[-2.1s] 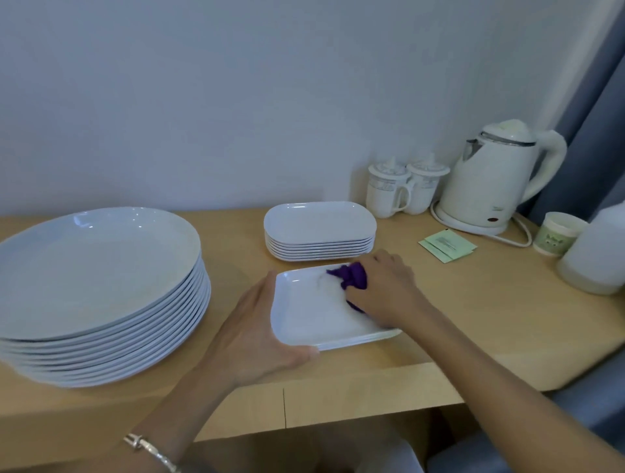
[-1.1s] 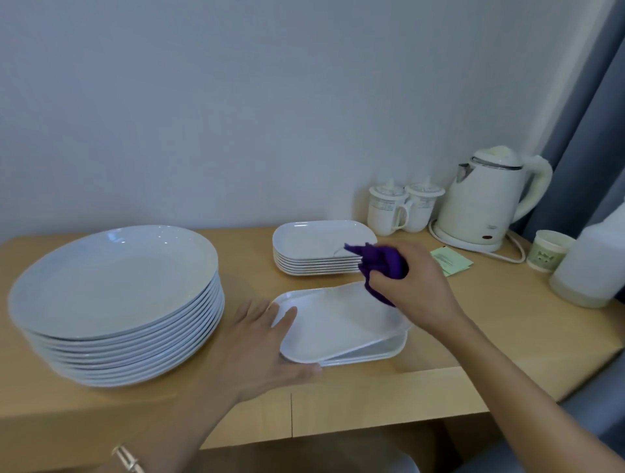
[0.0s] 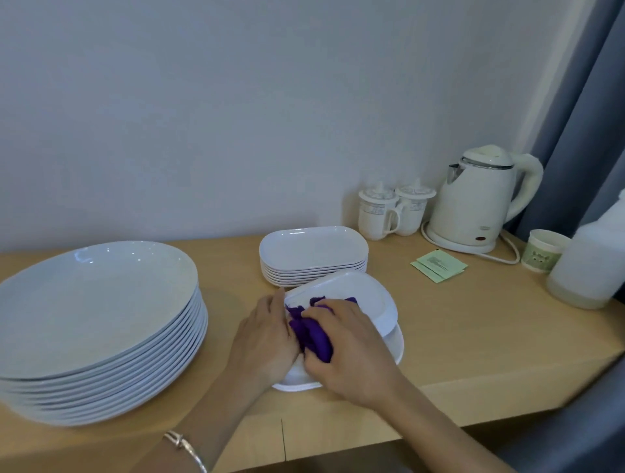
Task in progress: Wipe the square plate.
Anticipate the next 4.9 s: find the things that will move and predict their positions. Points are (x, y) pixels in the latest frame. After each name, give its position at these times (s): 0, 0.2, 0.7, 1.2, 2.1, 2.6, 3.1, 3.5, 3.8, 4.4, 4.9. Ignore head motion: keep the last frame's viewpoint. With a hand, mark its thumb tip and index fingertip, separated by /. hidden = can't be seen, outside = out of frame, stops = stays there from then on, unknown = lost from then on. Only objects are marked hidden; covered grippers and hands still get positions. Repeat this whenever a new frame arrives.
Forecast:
purple cloth: (312, 334) (380, 289) (327, 317) (352, 273) (381, 277) (393, 294) (385, 316) (370, 299) (372, 291) (402, 296) (349, 302)
white rounded rectangular plate: (340, 320) (332, 323) (341, 320) (338, 325) (343, 328) (339, 325) (336, 329) (326, 341) (326, 339) (347, 335) (328, 324)
left hand: (290, 311)/(283, 280) (293, 304)/(288, 281) (294, 305)/(288, 280) (295, 307)/(289, 280) (293, 305)/(286, 271) (291, 308)/(291, 283) (303, 313)/(295, 289) (306, 409)/(299, 347) (341, 412)/(324, 370) (335, 321)/(332, 297) (302, 315)/(283, 282)
right hand: (305, 349)/(301, 314) (371, 298)/(372, 275) (315, 329)/(314, 304) (339, 276)/(342, 267) (365, 271)/(370, 272) (375, 301)/(376, 286) (369, 323)/(377, 288) (359, 306)/(358, 288) (361, 293)/(363, 277) (383, 295)/(394, 272) (340, 308)/(339, 289)

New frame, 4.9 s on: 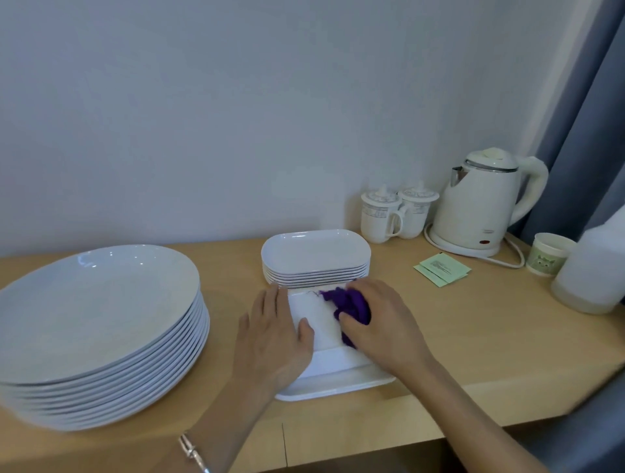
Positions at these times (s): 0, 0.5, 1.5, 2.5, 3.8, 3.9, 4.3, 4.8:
purple cloth: (351, 307) (347, 327) (366, 280) (340, 308) (335, 346) (332, 347) (336, 337) (338, 337)
white rounded rectangular plate: (330, 330) (332, 323) (341, 332) (332, 340) (320, 299) (321, 293) (343, 224) (316, 246)
left hand: (303, 321)/(285, 287) (309, 321)/(296, 291) (311, 312)/(299, 284) (307, 315)/(297, 291) (305, 284)/(303, 257) (310, 278)/(309, 262) (315, 227)/(319, 212) (302, 262)/(316, 253)
right hand: (341, 314)/(341, 294) (342, 344)/(337, 309) (351, 280)/(355, 268) (329, 314)/(327, 293) (323, 368)/(322, 331) (322, 369)/(319, 333) (327, 346)/(323, 318) (326, 345)/(321, 316)

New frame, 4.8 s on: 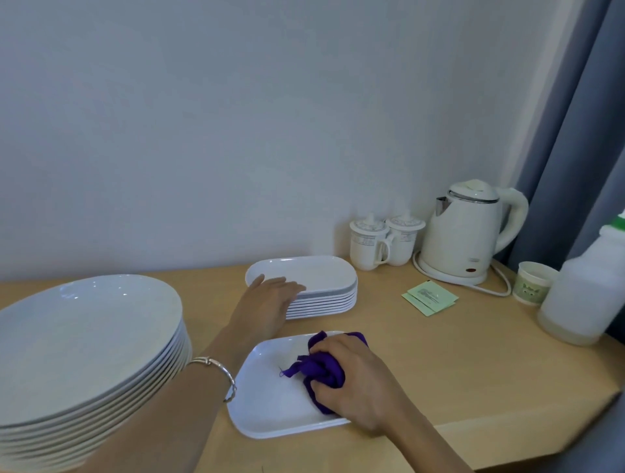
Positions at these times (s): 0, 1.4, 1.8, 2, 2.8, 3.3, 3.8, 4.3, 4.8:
purple cloth: (321, 371) (312, 345) (320, 378) (304, 344) (260, 385) (252, 370) (358, 333) (381, 309) (316, 359)
white rounded rectangular plate: (299, 385) (306, 383) (306, 383) (309, 381) (313, 375) (314, 373) (313, 379) (305, 341) (317, 362)
left hand: (289, 291)/(304, 282) (288, 444)/(261, 326) (288, 450)/(249, 323) (286, 448)/(270, 347) (285, 450)/(240, 322) (285, 453)/(249, 323) (284, 432)/(274, 345) (271, 327)/(270, 345) (274, 338)/(271, 316)
right hand: (309, 379)/(305, 348) (304, 352)/(313, 325) (315, 392)/(313, 374) (296, 353)/(305, 328) (246, 409)/(247, 390) (240, 388)/(242, 353) (351, 348)/(345, 331) (372, 318)/(366, 285) (307, 374)/(305, 336)

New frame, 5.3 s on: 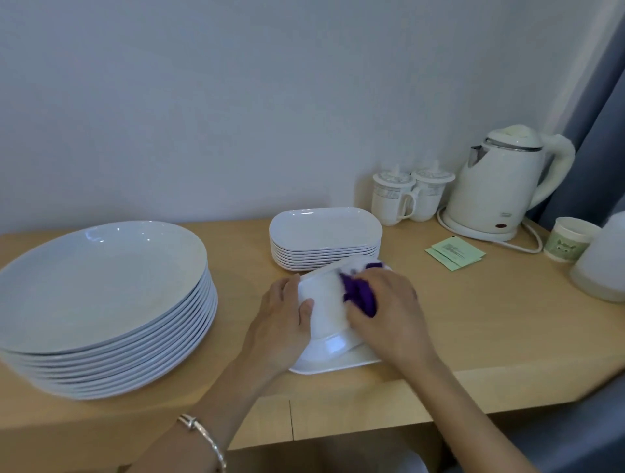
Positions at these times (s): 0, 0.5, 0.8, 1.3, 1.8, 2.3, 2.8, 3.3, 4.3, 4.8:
purple cloth: (360, 294) (342, 305) (328, 309) (358, 259) (367, 267) (393, 291) (376, 287) (387, 284) (368, 335) (351, 316)
white rounded rectangular plate: (337, 307) (351, 311) (352, 309) (348, 319) (347, 325) (336, 316) (327, 325) (326, 322) (348, 309) (327, 313)
left hand: (305, 295)/(297, 267) (306, 294)/(300, 264) (304, 295)/(301, 265) (298, 298)/(299, 272) (289, 297)/(295, 276) (286, 296)/(293, 277) (302, 365)/(295, 314) (389, 395)/(344, 375) (343, 286)/(344, 266) (315, 307)/(295, 288)
right hand: (347, 300)/(351, 285) (334, 314)/(335, 295) (320, 320)/(320, 299) (349, 267)/(355, 262) (355, 272)/(359, 265) (377, 295)/(383, 272) (364, 291)/(365, 275) (375, 281)/(380, 267) (363, 354)/(350, 320) (337, 322)/(342, 287)

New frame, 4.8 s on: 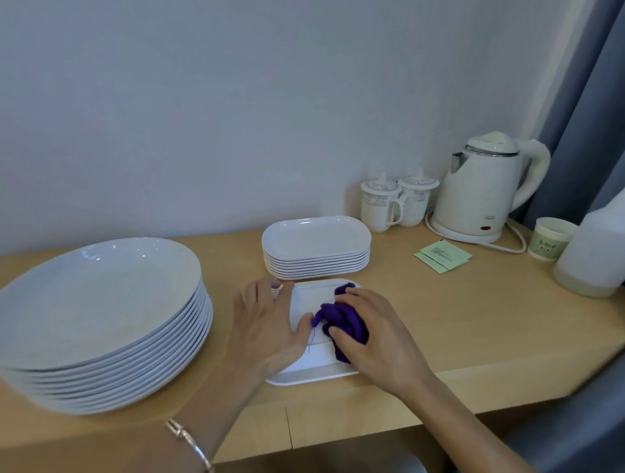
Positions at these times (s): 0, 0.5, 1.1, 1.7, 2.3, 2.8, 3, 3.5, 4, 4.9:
purple cloth: (342, 322) (330, 323) (346, 269) (338, 272) (339, 325) (334, 332) (331, 322) (331, 328) (331, 328) (333, 335)
white rounded rectangular plate: (320, 320) (324, 315) (329, 321) (335, 324) (328, 315) (317, 298) (332, 239) (322, 234) (315, 236) (315, 236)
white rounded rectangular plate: (314, 369) (314, 369) (314, 369) (314, 369) (314, 369) (314, 369) (314, 369) (314, 369) (314, 369) (312, 346)
left hand: (307, 315)/(288, 297) (299, 316)/(293, 293) (303, 317)/(291, 300) (303, 314)/(289, 296) (305, 319)/(297, 292) (313, 271)/(303, 260) (307, 228)/(307, 225) (309, 256)/(319, 253) (310, 281)/(306, 250) (310, 397)/(269, 290)
right hand: (329, 328)/(333, 294) (319, 334)/(323, 306) (336, 269)/(340, 262) (333, 275)/(333, 262) (329, 336)/(331, 302) (329, 353)/(322, 312) (325, 338)/(317, 303) (323, 338)/(319, 311) (324, 340)/(319, 312) (317, 345)/(318, 323)

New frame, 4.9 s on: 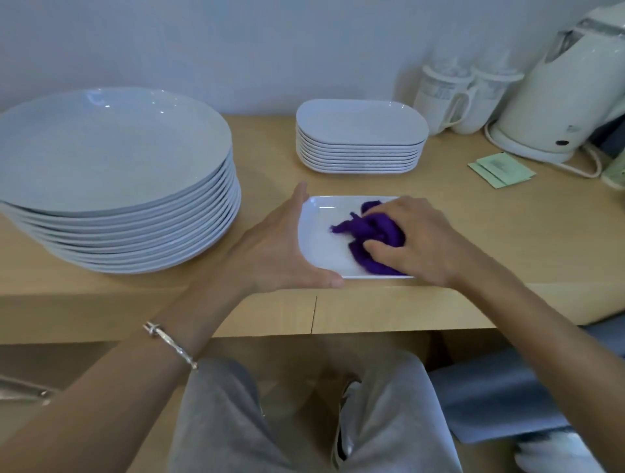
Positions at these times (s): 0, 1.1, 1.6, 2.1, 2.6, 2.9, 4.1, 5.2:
purple cloth: (374, 233) (362, 237) (323, 234) (311, 216) (361, 192) (334, 235) (364, 223) (344, 220)
white rounded rectangular plate: (359, 237) (379, 232) (380, 229) (384, 227) (382, 227) (384, 225) (371, 232) (366, 228)
left hand: (347, 288)/(306, 176) (350, 289)/(312, 179) (345, 285)/(298, 172) (348, 284)/(315, 186) (349, 282)/(336, 211) (348, 281)/(325, 190) (301, 192)/(287, 206) (323, 218)/(315, 196)
right hand: (357, 240)/(356, 221) (354, 256)/(358, 244) (312, 251)/(319, 241) (300, 231)/(305, 212) (352, 199)/(370, 184) (325, 254)/(325, 240) (352, 234)/(352, 210) (331, 230)/(336, 220)

